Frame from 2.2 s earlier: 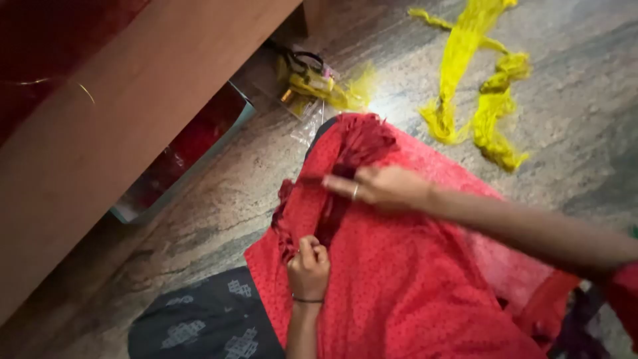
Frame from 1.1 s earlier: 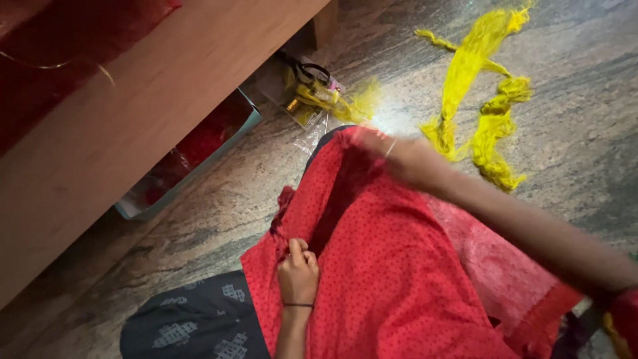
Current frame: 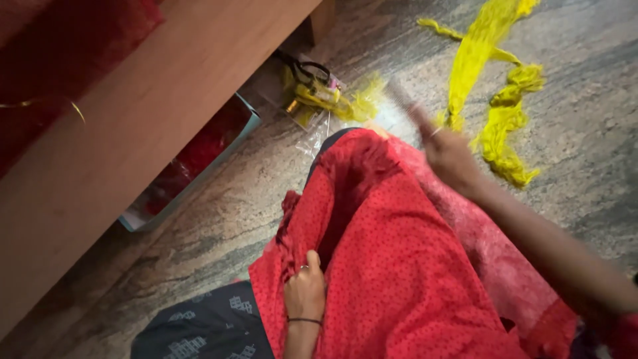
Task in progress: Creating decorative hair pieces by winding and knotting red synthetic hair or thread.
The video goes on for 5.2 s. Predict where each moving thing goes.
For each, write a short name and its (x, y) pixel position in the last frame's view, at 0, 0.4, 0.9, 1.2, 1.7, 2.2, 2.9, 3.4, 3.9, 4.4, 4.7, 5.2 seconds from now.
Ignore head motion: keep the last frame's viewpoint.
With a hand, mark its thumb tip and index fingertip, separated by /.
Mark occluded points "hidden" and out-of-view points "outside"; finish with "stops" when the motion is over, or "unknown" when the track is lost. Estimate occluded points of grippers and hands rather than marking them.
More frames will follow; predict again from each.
dark red thread bundle: (331, 231) (334, 232) (336, 230) (336, 232) (336, 231) (334, 232) (328, 235) (317, 254) (314, 238) (322, 200) (327, 207) (341, 213)
dark brown comb: (414, 112) (373, 171) (376, 166) (377, 155) (371, 174) (369, 199) (355, 224) (382, 245) (413, 271) (394, 274) (381, 164) (417, 103)
left hand: (313, 266)/(310, 263) (318, 264)/(314, 264) (316, 267)/(314, 263) (319, 266)/(315, 265) (315, 268)/(313, 266) (315, 267)/(312, 264) (315, 266)/(313, 263) (299, 284)/(296, 284) (263, 251)/(247, 239) (291, 224)/(287, 220) (301, 228)/(295, 222) (316, 243)/(312, 237)
right hand: (424, 136)/(414, 105) (406, 186)/(371, 171) (407, 177)/(374, 163) (401, 164)/(369, 151) (385, 184)/(356, 171) (400, 195)/(365, 198) (388, 216)/(340, 224) (410, 244)/(414, 253) (374, 218)/(361, 210) (405, 271)/(392, 256) (392, 180)/(394, 174) (424, 111)/(427, 107)

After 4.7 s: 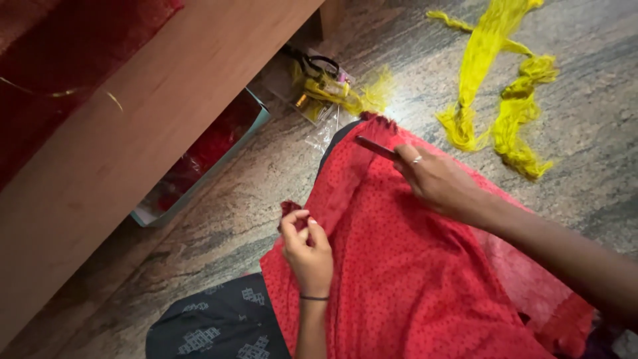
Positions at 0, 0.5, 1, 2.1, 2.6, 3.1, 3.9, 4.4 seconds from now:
dark red thread bundle: (336, 199) (350, 205) (349, 208) (347, 221) (343, 223) (338, 231) stops
dark brown comb: (391, 156) (428, 95) (414, 132) (413, 138) (392, 165) (422, 119) (391, 129) (398, 128)
left hand: (310, 220)/(304, 214) (325, 234)/(320, 229) (325, 241)/(324, 237) (317, 265)/(315, 267) (319, 266)/(318, 268) (311, 273)/(309, 275) (323, 268)/(317, 269) (327, 272)/(323, 269)
right hand: (400, 172)/(402, 167) (434, 103)/(436, 99) (430, 116)/(431, 120) (410, 154)/(404, 152) (408, 177)/(396, 165) (432, 130)/(430, 115) (392, 152)/(375, 117) (408, 137)/(383, 111)

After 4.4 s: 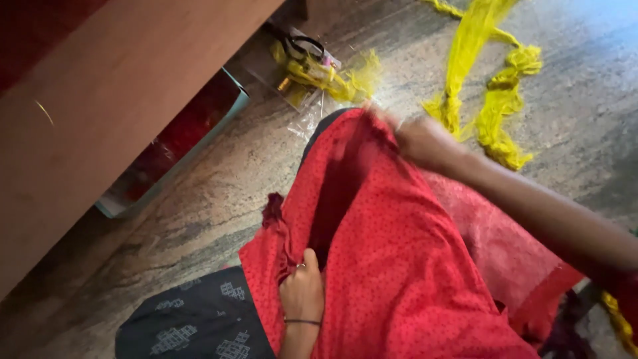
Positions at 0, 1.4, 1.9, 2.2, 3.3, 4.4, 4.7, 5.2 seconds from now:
dark brown comb: (387, 122) (406, 86) (391, 97) (381, 117) (398, 93) (371, 145) (367, 141) (384, 129)
right hand: (397, 131)/(372, 104) (403, 117)/(394, 97) (394, 127)/(372, 87) (385, 126)/(364, 93) (403, 120)/(390, 87) (386, 158)/(379, 153) (372, 153)/(385, 148) (393, 122)/(391, 117)

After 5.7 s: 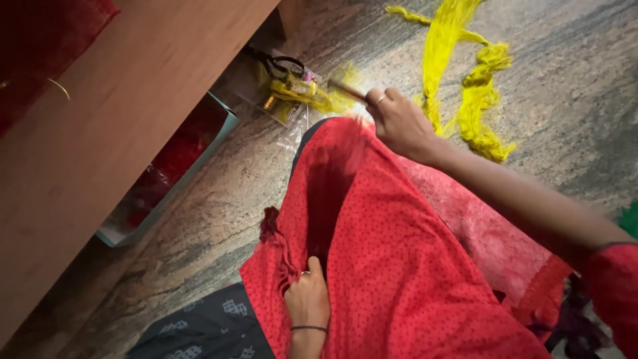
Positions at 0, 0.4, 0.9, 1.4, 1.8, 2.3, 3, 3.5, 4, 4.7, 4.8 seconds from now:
dark red thread bundle: (319, 231) (322, 234) (320, 231) (318, 230) (319, 238) (274, 248) (240, 226) (233, 229) (300, 226) (318, 210) (319, 203)
dark brown comb: (361, 98) (376, 101) (383, 82) (372, 124) (386, 146) (386, 282) (386, 282) (386, 282) (374, 283) (387, 89) (372, 102)
left hand: (313, 273)/(313, 273) (314, 275)/(314, 275) (312, 273)/(312, 272) (311, 272)/(311, 271) (305, 275)/(301, 271) (243, 240)/(242, 237) (178, 206)/(200, 222) (104, 240)/(123, 243) (240, 232)/(261, 240) (284, 213)/(301, 228) (281, 214)/(301, 226)
right hand: (368, 125)/(365, 115) (376, 114)/(374, 107) (389, 97)/(393, 95) (389, 121)/(389, 122) (399, 154)/(398, 161) (306, 255)/(276, 230) (234, 176)/(220, 168) (357, 186)/(347, 187) (400, 284)/(381, 259) (397, 101)/(398, 107) (389, 124)/(393, 130)

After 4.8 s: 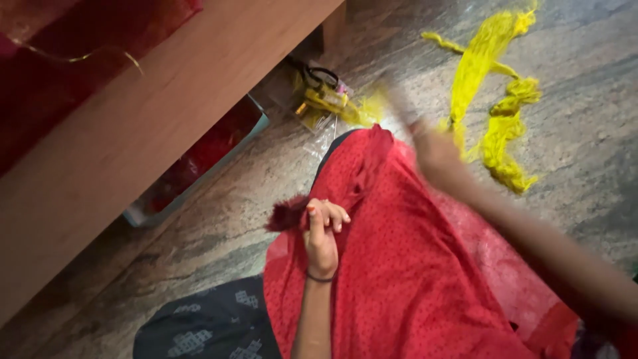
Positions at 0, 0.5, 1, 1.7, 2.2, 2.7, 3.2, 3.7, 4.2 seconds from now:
dark red thread bundle: (346, 201) (344, 205) (339, 216) (340, 222) (340, 213) (331, 228) (338, 236) (329, 239) (331, 243)
dark brown comb: (405, 113) (404, 111) (411, 118) (387, 156) (382, 142) (360, 165) (381, 147) (409, 117) (406, 116)
left hand: (310, 207)/(325, 222) (308, 202)/(320, 218) (305, 223)/(319, 239) (313, 232)/(325, 247) (318, 222)/(330, 230) (302, 241)/(317, 249) (317, 248)/(329, 248) (298, 253)/(308, 264) (300, 253)/(309, 269)
right hand: (417, 136)/(420, 142) (398, 161)/(397, 159) (422, 129)/(427, 129) (408, 149)/(396, 120) (388, 144)/(380, 107) (389, 171)/(350, 162) (408, 160)/(372, 143) (417, 147)/(405, 108) (415, 162)/(418, 161)

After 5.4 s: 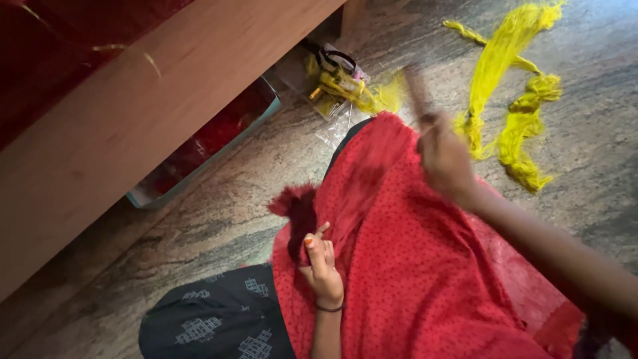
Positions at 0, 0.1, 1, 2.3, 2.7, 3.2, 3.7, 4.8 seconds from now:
dark red thread bundle: (339, 227) (340, 226) (342, 232) (332, 243) (329, 244) (330, 242) (339, 232) (334, 227)
dark brown comb: (421, 104) (372, 195) (432, 100) (380, 161) (380, 192) (384, 179) (400, 144) (388, 136)
left hand: (310, 239)/(327, 239) (312, 236)/(328, 235) (316, 247)/(330, 240) (302, 259)/(317, 256) (298, 262)/(314, 265) (298, 259)/(314, 257) (312, 254)/(327, 247) (309, 249)/(319, 263)
right hand: (436, 119)/(439, 109) (396, 178)/(383, 167) (436, 118)/(433, 116) (409, 167)/(395, 160) (415, 191)/(388, 195) (406, 189)/(394, 182) (409, 164)/(401, 159) (400, 148)/(403, 145)

